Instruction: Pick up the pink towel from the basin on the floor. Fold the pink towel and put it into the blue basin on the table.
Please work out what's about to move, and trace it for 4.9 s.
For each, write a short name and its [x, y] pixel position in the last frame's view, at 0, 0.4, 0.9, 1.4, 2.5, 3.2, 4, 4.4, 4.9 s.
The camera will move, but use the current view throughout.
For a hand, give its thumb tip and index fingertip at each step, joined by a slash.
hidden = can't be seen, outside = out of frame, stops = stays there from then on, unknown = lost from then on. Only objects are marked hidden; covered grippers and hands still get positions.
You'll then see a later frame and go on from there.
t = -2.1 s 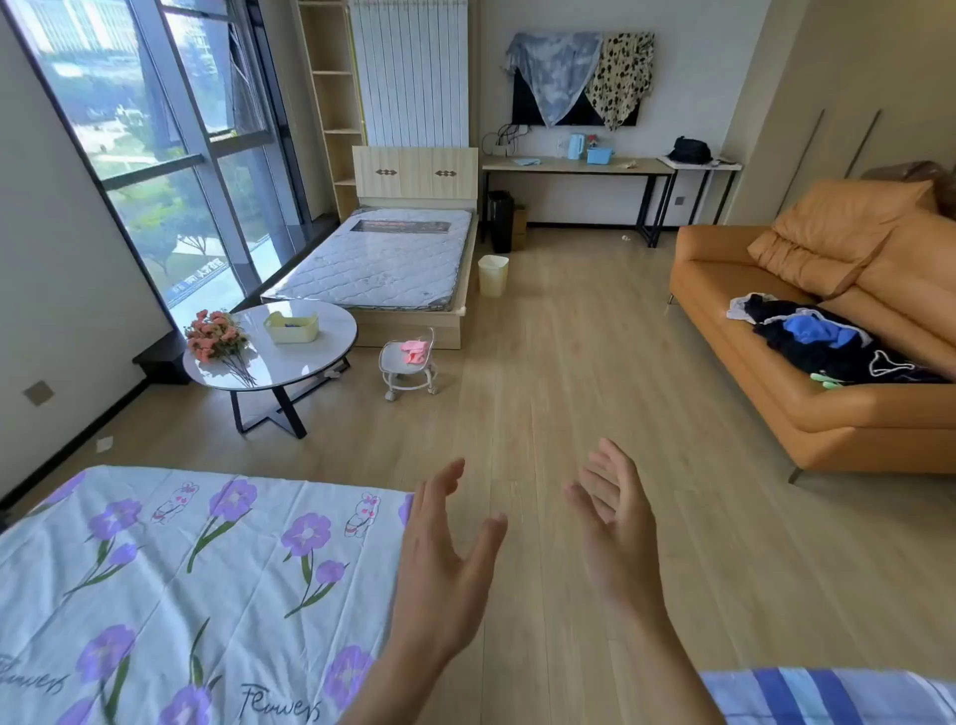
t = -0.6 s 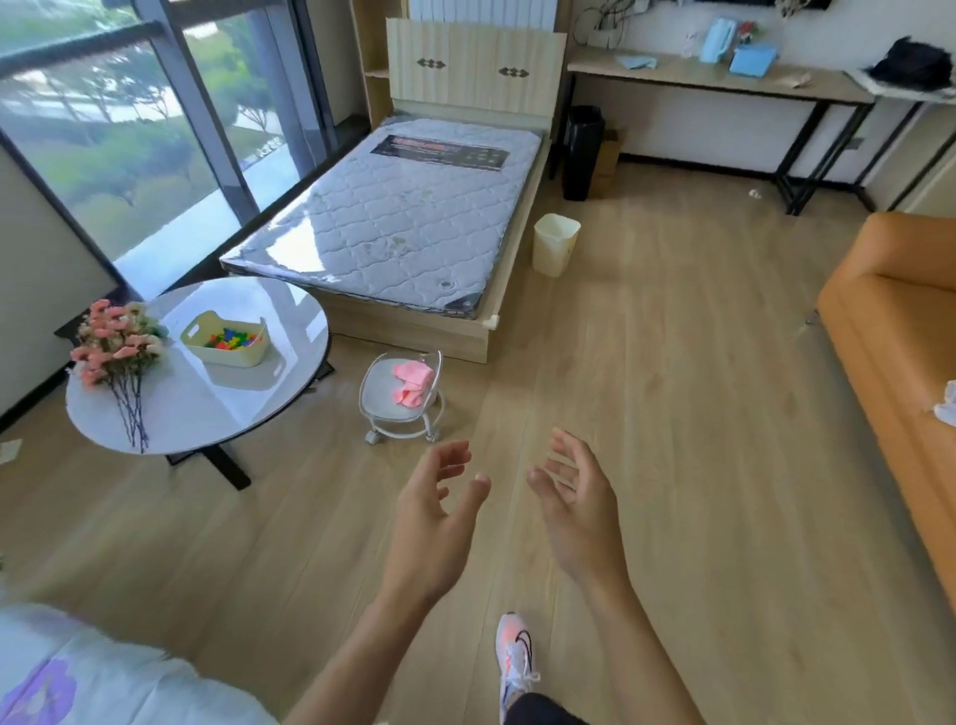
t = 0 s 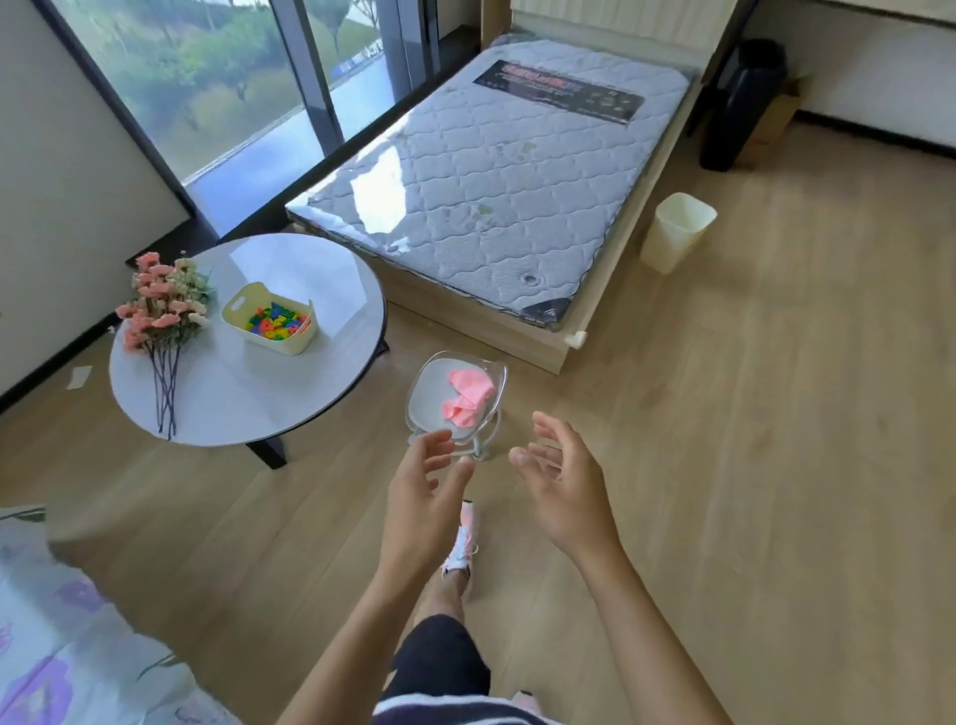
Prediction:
pink towel: [468, 396] [468, 396] [468, 396] [469, 391] [733, 257] outside outside outside outside
left hand: [466, 456]/[458, 432] [468, 341]/[467, 336] [478, 396]/[476, 402] [479, 414]/[475, 403] [758, 209]/[764, 197] [933, 137]/[950, 121] outside outside outside
right hand: [516, 448]/[530, 411] [505, 334]/[520, 320] [509, 371]/[517, 361] [512, 389]/[518, 379] [728, 263]/[742, 256] outside outside outside outside

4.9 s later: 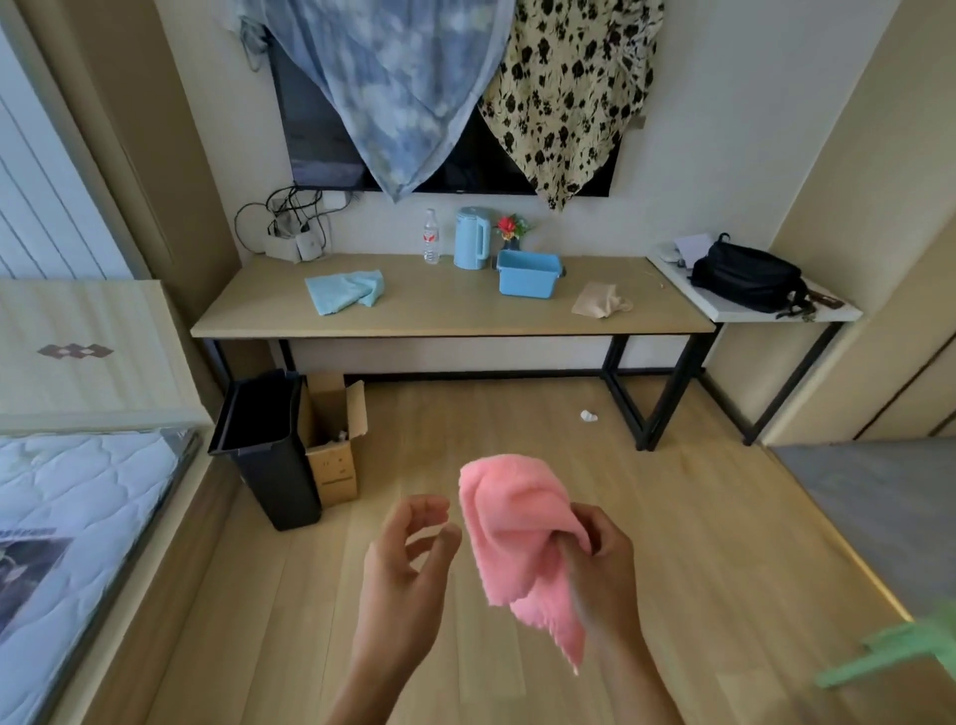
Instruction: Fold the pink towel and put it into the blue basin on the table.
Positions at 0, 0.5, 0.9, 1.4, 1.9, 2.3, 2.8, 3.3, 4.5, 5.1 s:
pink towel: [520, 543] [504, 336] [490, 277] [463, 239] [451, 242] [454, 238] [455, 230] [450, 217] [443, 208] [441, 224]
left hand: [450, 525]/[451, 510] [487, 319]/[484, 308] [480, 264]/[473, 255] [464, 229]/[455, 223] [453, 242]/[441, 238] [463, 237]/[450, 215] [463, 226]/[460, 222] [445, 196]/[442, 206] [451, 193]/[449, 197] [418, 204]/[421, 202]
right hand: [554, 533]/[544, 522] [523, 331]/[516, 323] [504, 274]/[496, 269] [475, 236]/[469, 232] [455, 244]/[454, 242] [461, 231]/[461, 232] [455, 227]/[456, 230] [458, 212]/[457, 219] [443, 212]/[442, 205] [470, 228]/[468, 227]

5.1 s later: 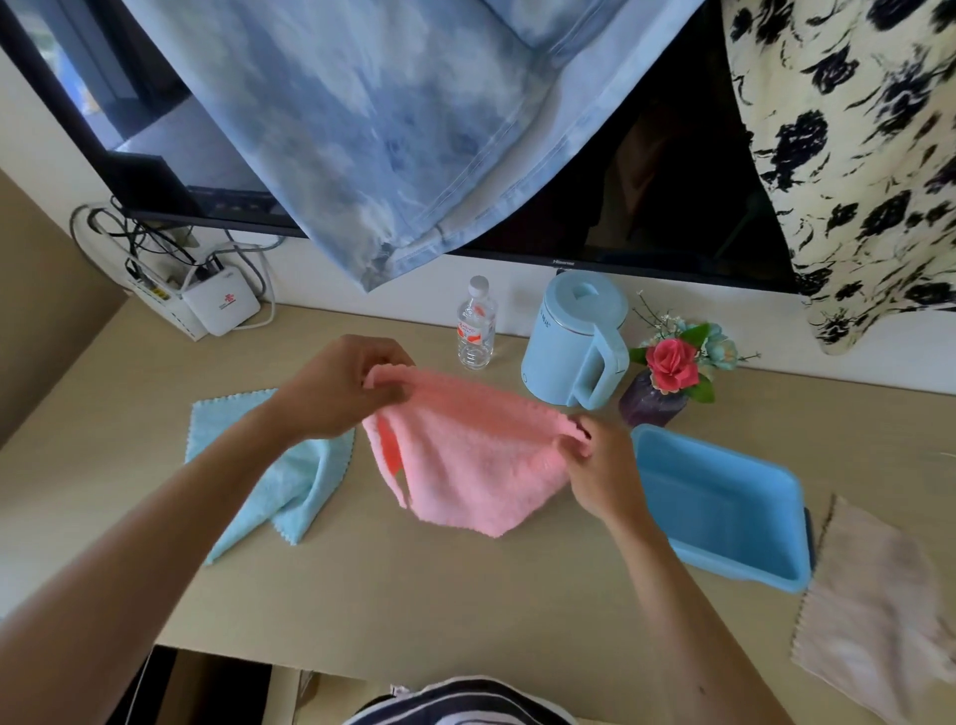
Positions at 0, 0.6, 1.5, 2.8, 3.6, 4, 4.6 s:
pink towel: [471, 448] [460, 461] [451, 545] [459, 554] [476, 529] stops
left hand: [401, 389]/[412, 385] [352, 491]/[362, 487] [377, 515]/[382, 511] [428, 664]/[457, 612] [456, 536]/[447, 533] [446, 531]/[434, 498] [462, 557]/[462, 503]
right hand: [564, 437]/[556, 440] [546, 502]/[542, 495] [539, 531]/[537, 528] [533, 639]/[499, 617] [503, 544]/[512, 541] [506, 516]/[510, 513] [482, 560]/[493, 542]

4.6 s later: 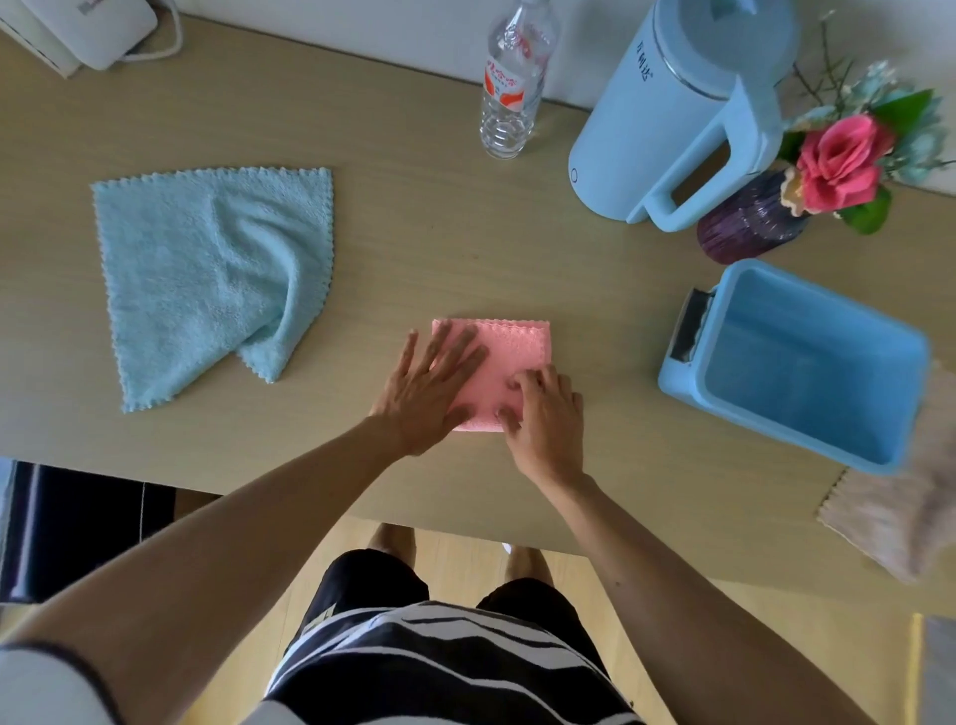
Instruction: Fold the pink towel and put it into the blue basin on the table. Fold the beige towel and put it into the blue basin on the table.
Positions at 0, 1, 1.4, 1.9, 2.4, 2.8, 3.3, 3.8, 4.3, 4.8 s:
pink towel: [494, 372] [592, 365] [830, 364] [827, 376] [774, 375] [768, 381] [786, 373] stops
beige towel: [899, 505] [899, 505] [899, 505] [899, 505] [899, 505] [899, 505] [918, 463] outside outside [787, 353]
left hand: [477, 406]/[478, 344] [584, 368]/[582, 320] [814, 338]/[802, 277] [803, 407]/[816, 337] [759, 418]/[773, 349] [738, 412]/[758, 345] outside/[939, 406] outside outside [909, 321]/[827, 341]
right hand: [501, 410]/[514, 391] [613, 410]/[642, 370] [883, 414]/outside [874, 425]/[866, 370] [828, 393]/[821, 357] [803, 379]/[789, 366] [855, 496]/[903, 484] outside outside outside

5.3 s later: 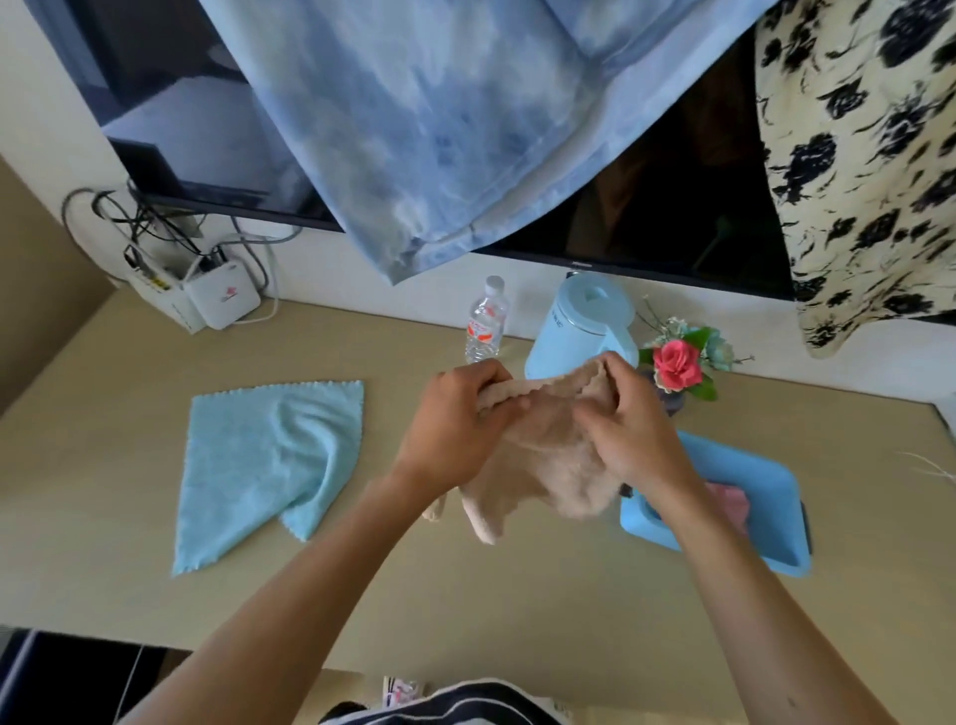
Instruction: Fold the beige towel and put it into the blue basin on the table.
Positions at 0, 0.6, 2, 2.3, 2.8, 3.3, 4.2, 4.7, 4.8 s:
beige towel: [538, 448] [457, 438] [452, 551] [452, 540] [456, 533] [471, 540] [467, 564] [467, 551] [467, 551]
left hand: [523, 399]/[508, 408] [401, 363]/[430, 365] [376, 523]/[376, 528] [370, 493]/[381, 488] [437, 583]/[448, 546] [414, 590]/[461, 563] [450, 584]/[436, 593] [433, 534]/[435, 517] [432, 531]/[426, 501]
right hand: [575, 406]/[579, 394] [567, 395]/[547, 390] [547, 560]/[534, 551] [543, 515]/[533, 510] [505, 568]/[502, 537] [506, 651]/[478, 610] [488, 599]/[494, 579] [493, 532]/[504, 530] [493, 532]/[501, 518]

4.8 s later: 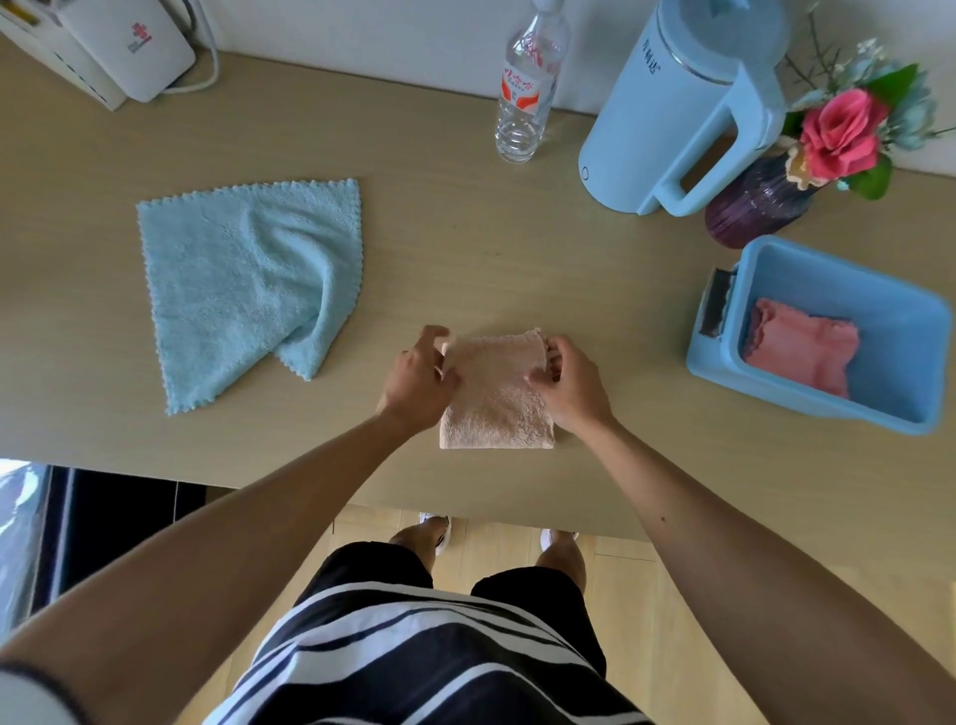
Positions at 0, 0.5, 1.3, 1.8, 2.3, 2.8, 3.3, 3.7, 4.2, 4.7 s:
beige towel: [497, 392] [498, 387] [523, 418] [529, 426] [612, 346] [902, 311] [845, 343] [808, 351] [788, 358] [832, 350]
left hand: [456, 372]/[447, 337] [492, 429]/[493, 365] [490, 400]/[478, 370] [510, 423]/[496, 415] [625, 351]/[611, 319] [864, 295]/[893, 184] [829, 366]/[839, 294] [784, 379]/[787, 315] [776, 386]/[784, 328] [830, 325]/[807, 283]
right hand: [529, 373]/[539, 357] [507, 428]/[509, 403] [539, 482]/[572, 444] [546, 454]/[578, 433] [666, 373]/[682, 327] [925, 340]/[951, 287] [882, 375]/[875, 312] [868, 370]/[859, 332] [826, 368]/[818, 339] [843, 335]/[866, 305]

